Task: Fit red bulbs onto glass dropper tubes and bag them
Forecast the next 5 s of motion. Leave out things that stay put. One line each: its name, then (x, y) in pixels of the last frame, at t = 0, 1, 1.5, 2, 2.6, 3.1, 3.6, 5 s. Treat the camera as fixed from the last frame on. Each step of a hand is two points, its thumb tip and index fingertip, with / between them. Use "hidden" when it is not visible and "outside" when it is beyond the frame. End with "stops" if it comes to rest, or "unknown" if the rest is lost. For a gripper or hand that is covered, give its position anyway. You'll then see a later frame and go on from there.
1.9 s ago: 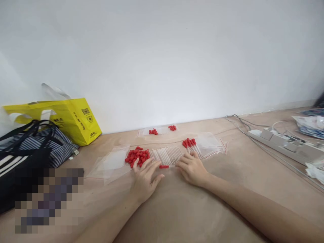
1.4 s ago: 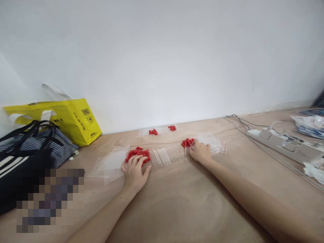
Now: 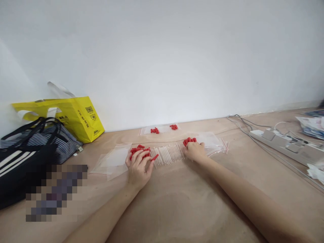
red rubber bulb: (154, 158) (164, 174) (164, 174) (166, 177) (164, 176) (173, 150) (181, 145) (183, 143)
clear glass dropper tube: hidden (173, 172) (171, 174) (172, 176) (171, 175) (180, 156) (185, 151) (189, 150)
left hand: (152, 161)/(152, 161) (164, 174)/(167, 176) (164, 173)/(167, 176) (166, 177)/(168, 180) (166, 176)/(166, 178) (162, 173)/(161, 160) (155, 168)/(156, 162) (148, 169)/(150, 166)
right hand: (185, 147)/(187, 150) (180, 173)/(176, 175) (178, 176)/(174, 178) (179, 176)/(174, 178) (175, 176)/(174, 176) (183, 160)/(181, 160) (186, 149)/(186, 150) (179, 164)/(181, 165)

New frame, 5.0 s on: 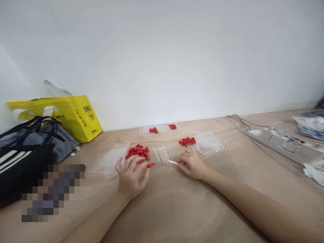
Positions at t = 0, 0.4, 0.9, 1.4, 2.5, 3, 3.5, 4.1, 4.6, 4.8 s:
red rubber bulb: (150, 165) (156, 179) (163, 171) (162, 170) (165, 176) (160, 172) (160, 172) (179, 144) stops
clear glass dropper tube: (174, 163) (173, 173) (172, 171) (169, 170) (170, 176) (169, 171) (168, 171) (184, 150) hidden hidden
left hand: (146, 168)/(148, 166) (152, 182)/(155, 176) (163, 169)/(164, 172) (163, 170)/(165, 169) (166, 176)/(167, 179) (163, 172)/(163, 174) (163, 172)/(164, 173) (148, 159)/(145, 157) (146, 158)/(145, 159) (145, 158)/(144, 159)
right hand: (177, 164)/(180, 165) (178, 174)/(180, 171) (176, 170)/(178, 170) (174, 170)/(172, 171) (172, 174)/(171, 178) (174, 172)/(174, 173) (173, 171)/(173, 173) (186, 148)/(187, 153) (178, 149)/(181, 151) (178, 148)/(180, 150)

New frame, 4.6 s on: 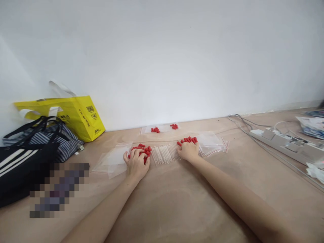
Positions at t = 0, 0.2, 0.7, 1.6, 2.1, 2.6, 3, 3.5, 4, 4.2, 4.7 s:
red rubber bulb: hidden (145, 159) (162, 171) (164, 167) (166, 171) (167, 174) (164, 172) (166, 174) (166, 174) (165, 163) (180, 143)
clear glass dropper tube: hidden hidden (178, 155) (172, 167) (171, 171) (171, 173) (172, 170) (172, 173) (172, 172) (174, 164) (184, 150)
left hand: (148, 157)/(147, 158) (147, 158)/(147, 158) (160, 174)/(161, 171) (164, 168)/(166, 168) (166, 171)/(168, 174) (168, 173)/(170, 176) (167, 173)/(168, 170) (166, 173)/(169, 176) (167, 173)/(168, 175) (164, 170)/(162, 160) (146, 159)/(145, 156)
right hand: (180, 148)/(182, 151) (180, 148)/(182, 150) (179, 153)/(179, 155) (180, 170)/(175, 170) (183, 170)/(177, 173) (179, 172)/(173, 175) (179, 169)/(175, 172) (179, 172)/(175, 175) (176, 172)/(173, 173) (179, 163)/(176, 163) (185, 147)/(189, 151)

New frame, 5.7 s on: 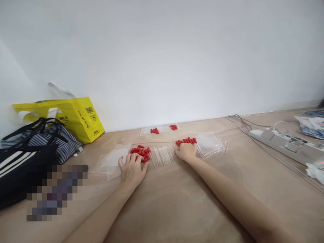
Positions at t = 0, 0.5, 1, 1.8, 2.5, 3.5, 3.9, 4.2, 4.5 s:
red rubber bulb: (143, 161) (157, 169) (162, 174) (164, 170) (165, 176) (160, 178) (170, 151) (179, 143) hidden
clear glass dropper tube: hidden (177, 162) (173, 174) (170, 169) (170, 175) (170, 176) (178, 155) (184, 149) hidden
left hand: (146, 161)/(143, 160) (152, 166)/(153, 167) (163, 175)/(165, 174) (164, 171)/(167, 170) (167, 175)/(168, 179) (168, 177)/(165, 179) (157, 165)/(154, 156) (147, 159)/(145, 154) (147, 159)/(145, 157)
right hand: (178, 149)/(181, 151) (178, 159)/(177, 161) (177, 175)/(177, 174) (176, 170)/(174, 173) (173, 174)/(170, 177) (174, 174)/(174, 177) (181, 159)/(180, 159) (186, 148)/(187, 148) (183, 146)/(185, 149)

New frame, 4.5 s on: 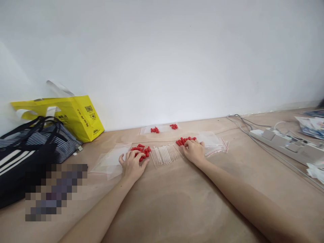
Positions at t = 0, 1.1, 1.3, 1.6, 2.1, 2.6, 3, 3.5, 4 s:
red rubber bulb: (142, 159) (158, 171) (161, 175) (161, 175) (164, 168) (163, 169) (165, 173) (162, 173) (161, 176)
clear glass dropper tube: hidden (178, 165) (177, 171) (176, 169) (173, 165) (169, 169) (170, 173) stops
left hand: (147, 159)/(145, 157) (152, 172)/(155, 171) (157, 177)/(159, 177) (164, 174)/(165, 173) (164, 169)/(166, 169) (164, 169)/(166, 171) (166, 172)/(167, 176) (167, 173)/(166, 173) (167, 175)/(167, 177)
right hand: (183, 146)/(185, 148) (183, 164)/(185, 166) (184, 170)/(185, 171) (179, 172)/(181, 169) (178, 166)/(177, 167) (174, 171)/(174, 174) (173, 173)/(174, 176) (174, 173)/(173, 173) (173, 173)/(172, 176)

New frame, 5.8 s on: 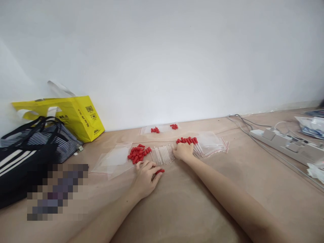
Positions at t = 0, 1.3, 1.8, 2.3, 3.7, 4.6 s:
red rubber bulb: (160, 171) (163, 173) (165, 176) (162, 174) (176, 143) (176, 143)
clear glass dropper tube: (175, 150) (170, 172) (171, 174) (170, 172) hidden (181, 151)
red rubber bulb: hidden hidden hidden hidden (140, 158) (152, 165)
left hand: (161, 173)/(163, 170) (164, 173)/(166, 175) (167, 175)/(168, 179) (165, 174)/(165, 176) (143, 158)/(140, 158) (149, 166)/(148, 170)
right hand: (175, 148)/(178, 150) (180, 170)/(173, 173) (177, 173)/(173, 176) (175, 172)/(174, 173) (177, 149)/(179, 152) (184, 162)/(183, 164)

